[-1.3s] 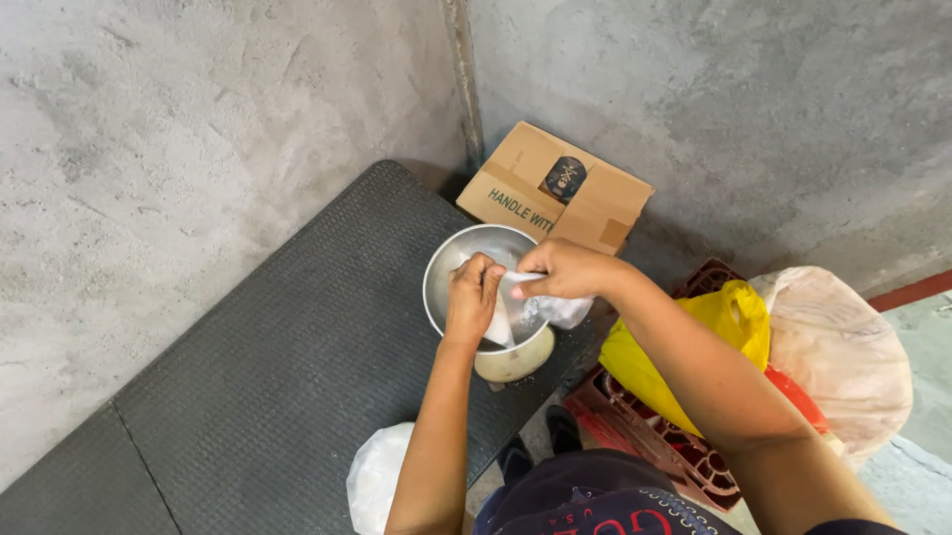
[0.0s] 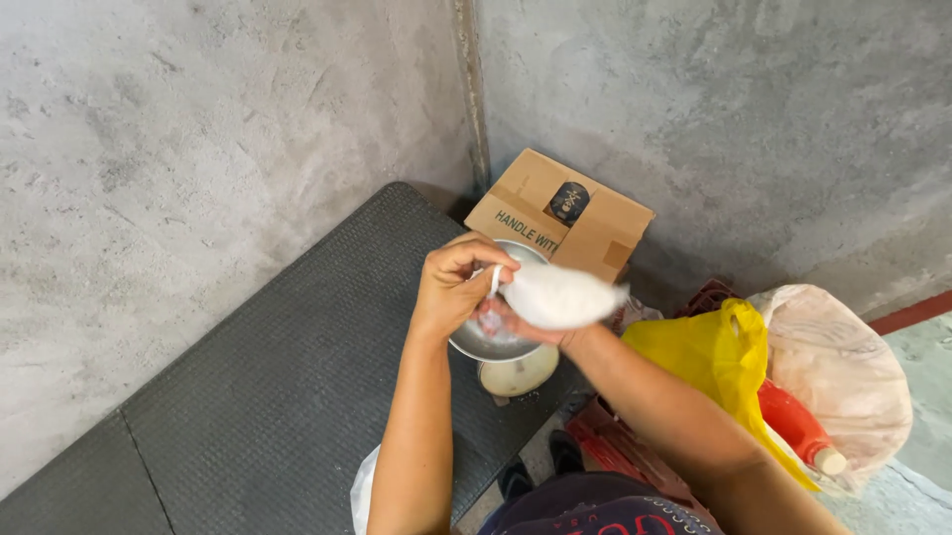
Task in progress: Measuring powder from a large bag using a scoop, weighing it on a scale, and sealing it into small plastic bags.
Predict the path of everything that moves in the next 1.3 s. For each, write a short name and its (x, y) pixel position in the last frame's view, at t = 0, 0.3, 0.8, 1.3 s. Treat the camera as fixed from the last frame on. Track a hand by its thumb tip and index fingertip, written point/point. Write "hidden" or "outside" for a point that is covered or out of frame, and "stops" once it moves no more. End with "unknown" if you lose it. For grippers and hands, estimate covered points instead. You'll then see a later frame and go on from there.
small plastic bag of white powder: (553, 296) (487, 303) (487, 277) (501, 280)
left hand: (510, 272)/(511, 262) (478, 276)/(477, 275) (483, 268)/(489, 269) (489, 276)/(490, 274)
right hand: (520, 269)/(502, 279) (517, 260)/(508, 265) (493, 280)/(496, 264) (499, 279)/(498, 272)

